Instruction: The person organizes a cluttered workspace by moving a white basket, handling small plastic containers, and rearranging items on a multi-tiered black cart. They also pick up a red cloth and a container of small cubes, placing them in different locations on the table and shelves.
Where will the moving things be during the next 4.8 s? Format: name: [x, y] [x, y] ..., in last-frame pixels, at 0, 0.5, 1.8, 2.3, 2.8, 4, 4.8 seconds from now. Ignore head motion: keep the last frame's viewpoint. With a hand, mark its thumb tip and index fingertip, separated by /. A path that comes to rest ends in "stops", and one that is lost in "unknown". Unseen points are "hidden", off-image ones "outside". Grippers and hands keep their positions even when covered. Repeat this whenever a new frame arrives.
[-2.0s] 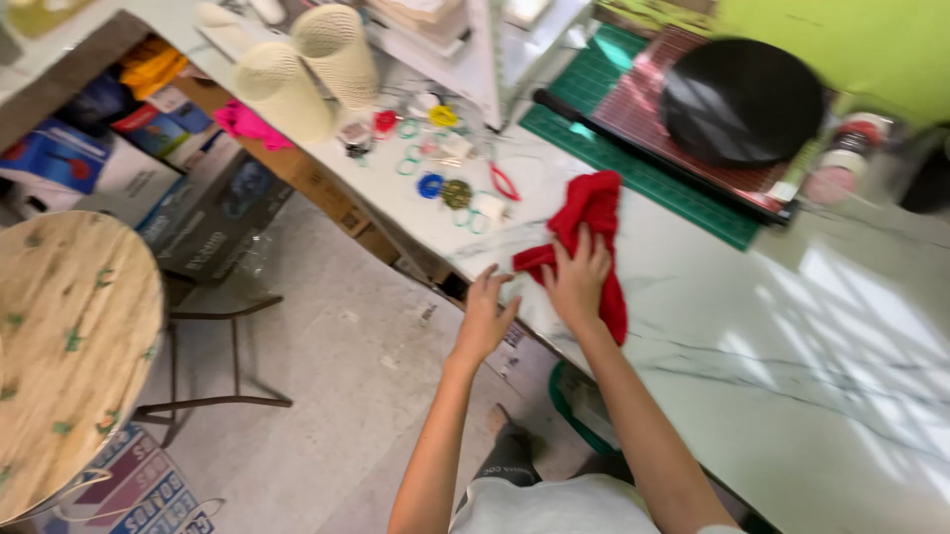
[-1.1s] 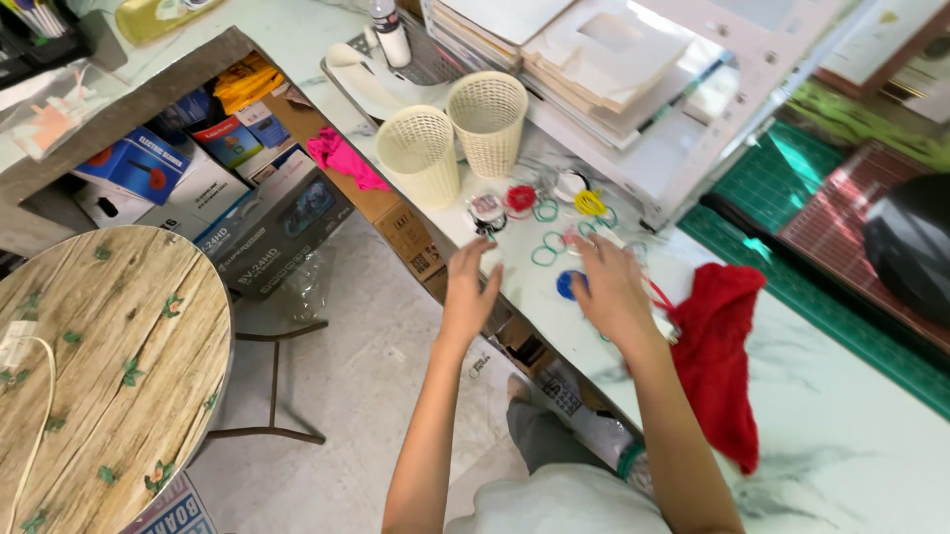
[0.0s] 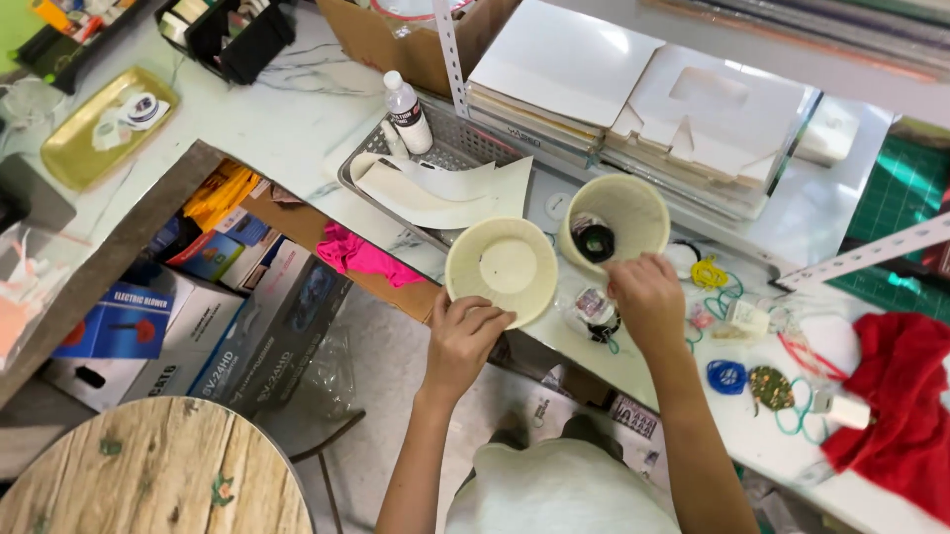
empty cream plastic basket: [502, 271] [494, 273] [728, 363] outside outside outside outside
left hand: [502, 327]/[509, 316] [440, 293]/[443, 280] [688, 413]/[682, 388] outside outside outside outside
right hand: [611, 281]/[606, 276] [563, 292]/[588, 239] [693, 428]/[799, 372] outside outside outside outside

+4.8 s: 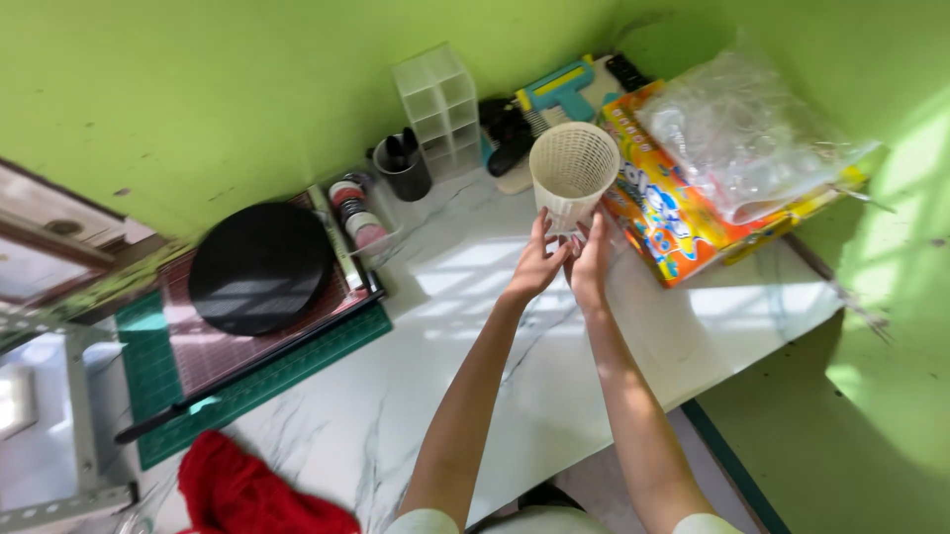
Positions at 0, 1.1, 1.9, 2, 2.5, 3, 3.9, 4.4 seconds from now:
empty cream plastic basket: [573, 175] [605, 147] stops
red cloth: [252, 492] [252, 492] [252, 492] [252, 492] [302, 440] [299, 470] stops
small clear plastic container: hidden hidden hidden hidden [209, 458] [203, 464] [151, 521] outside
left hand: [572, 245]/[541, 206] [554, 240]/[544, 220] [313, 495]/[306, 472] outside/[267, 523] outside outside outside outside
right hand: [575, 228]/[598, 205] [564, 205]/[611, 180] [340, 481]/[323, 455] [321, 497]/[293, 461] [319, 445]/[298, 416] [211, 480]/[187, 459] outside/[134, 512] outside

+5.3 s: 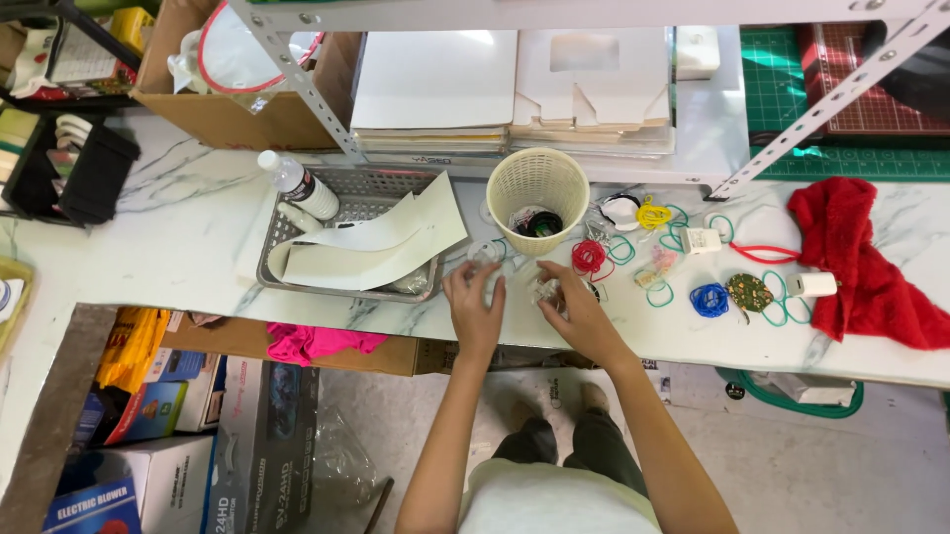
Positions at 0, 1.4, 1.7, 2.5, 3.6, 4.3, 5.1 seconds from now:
small clear plastic container: [546, 289] outside outside outside outside outside outside
small clear plastic lid piece: [484, 258] outside outside outside outside outside outside
left hand: [502, 282]/[496, 266] outside outside outside outside outside outside
right hand: [540, 305]/[541, 262] outside outside outside outside outside outside

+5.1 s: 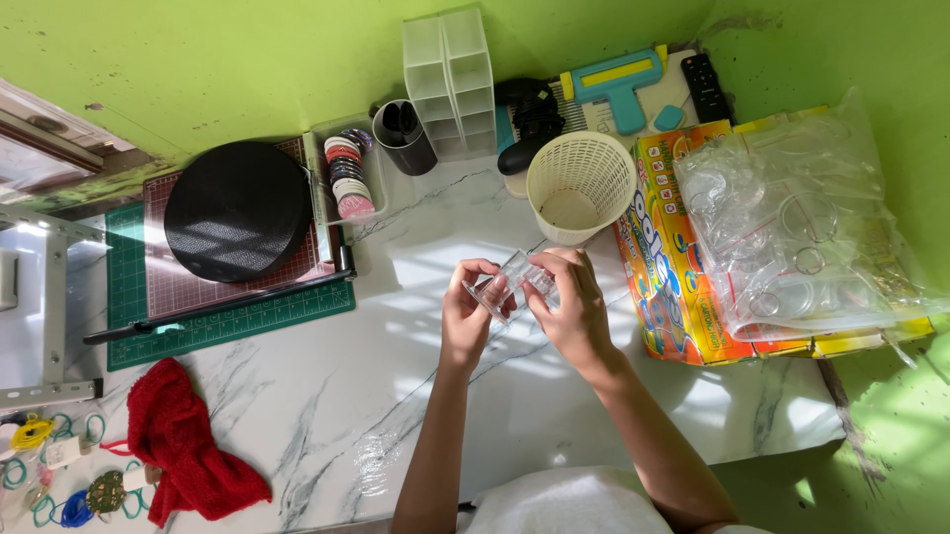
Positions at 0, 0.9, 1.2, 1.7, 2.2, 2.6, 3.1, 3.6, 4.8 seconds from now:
small clear plastic container: [530, 276] [540, 266] [522, 274] [510, 279] [476, 270] [489, 173] [570, 45] [566, 100] [567, 86]
small clear plastic lid piece: [491, 294] [487, 295] [481, 295] [489, 283] [457, 279] [470, 191] hidden hidden hidden
left hand: [502, 278]/[496, 273] [496, 281]/[491, 275] [491, 281]/[486, 276] [507, 271]/[494, 248] [475, 275]/[467, 247] [462, 202]/[466, 153] [578, 67]/[568, 44] [551, 115]/[551, 107] [572, 99]/[558, 62]
right hand: [526, 283]/[536, 259] [535, 275]/[550, 241] [538, 284]/[530, 236] [518, 274]/[505, 249] [490, 266]/[485, 244] [496, 173]/[488, 139] [584, 63]/[569, 38] [589, 112]/[573, 105] [570, 87]/[575, 72]

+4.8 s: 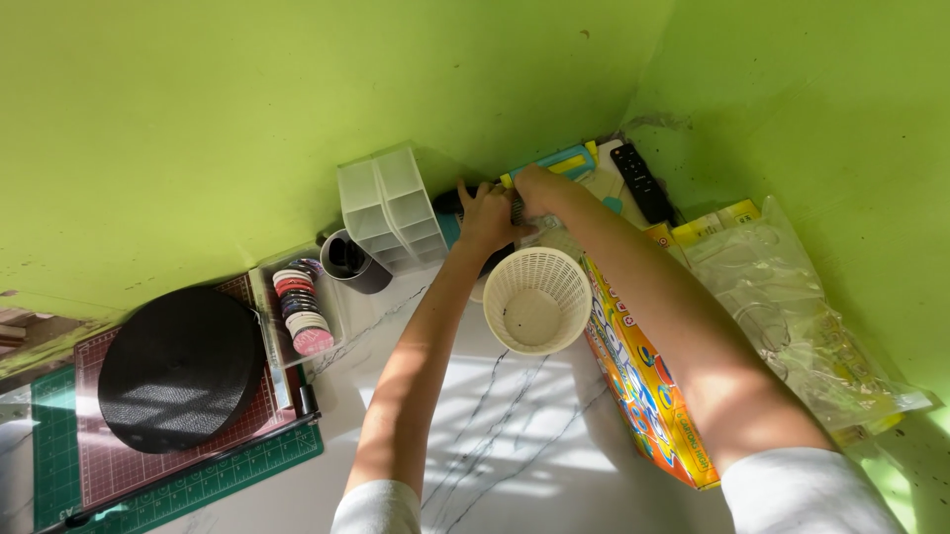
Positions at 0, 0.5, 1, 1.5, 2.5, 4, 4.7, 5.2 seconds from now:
small clear plastic container: [525, 220] [527, 223] [536, 208] [524, 218] [516, 190] [523, 377] hidden hidden
left hand: [533, 236]/[512, 200] [534, 228]/[517, 212] [526, 219]/[522, 196] [517, 225]/[510, 204] [524, 202]/[509, 179] [510, 395]/[498, 354] outside outside
right hand: [529, 219]/[531, 201] [520, 219]/[531, 211] [561, 211]/[542, 198] [524, 213]/[519, 202] [531, 195]/[528, 174] [535, 380]/[539, 354] outside outside

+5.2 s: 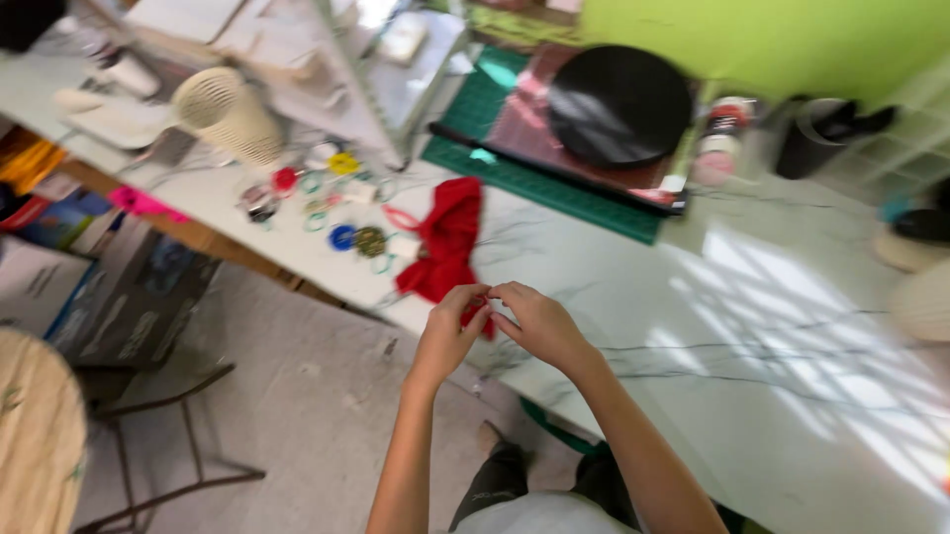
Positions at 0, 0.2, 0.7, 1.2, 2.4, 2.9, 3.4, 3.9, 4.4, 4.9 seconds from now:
white USB charger cube: [402, 248] [402, 248] hidden hidden [332, 194] [286, 192] [217, 189] [151, 186] [78, 188] hidden
white plug adapter cube: [358, 191] [358, 191] [358, 191] hidden [318, 181] [282, 185] [215, 183] [150, 175] [79, 184] [10, 165]
left hand: [487, 309]/[485, 287] [404, 317]/[400, 294] [316, 292]/[315, 277] [366, 195]/[373, 170] [311, 191]/[336, 174] [274, 190]/[297, 174] [211, 178]/[233, 171] [140, 171]/[164, 167] [67, 179]/[85, 175] outside/[17, 158]
right hand: [494, 318]/[494, 296] [408, 322]/[405, 303] [355, 263]/[344, 241] [401, 232]/[402, 212] [311, 189]/[336, 179] [269, 193]/[292, 173] [196, 213]/[200, 160] [126, 196]/[111, 152] [57, 197]/[29, 155] outside

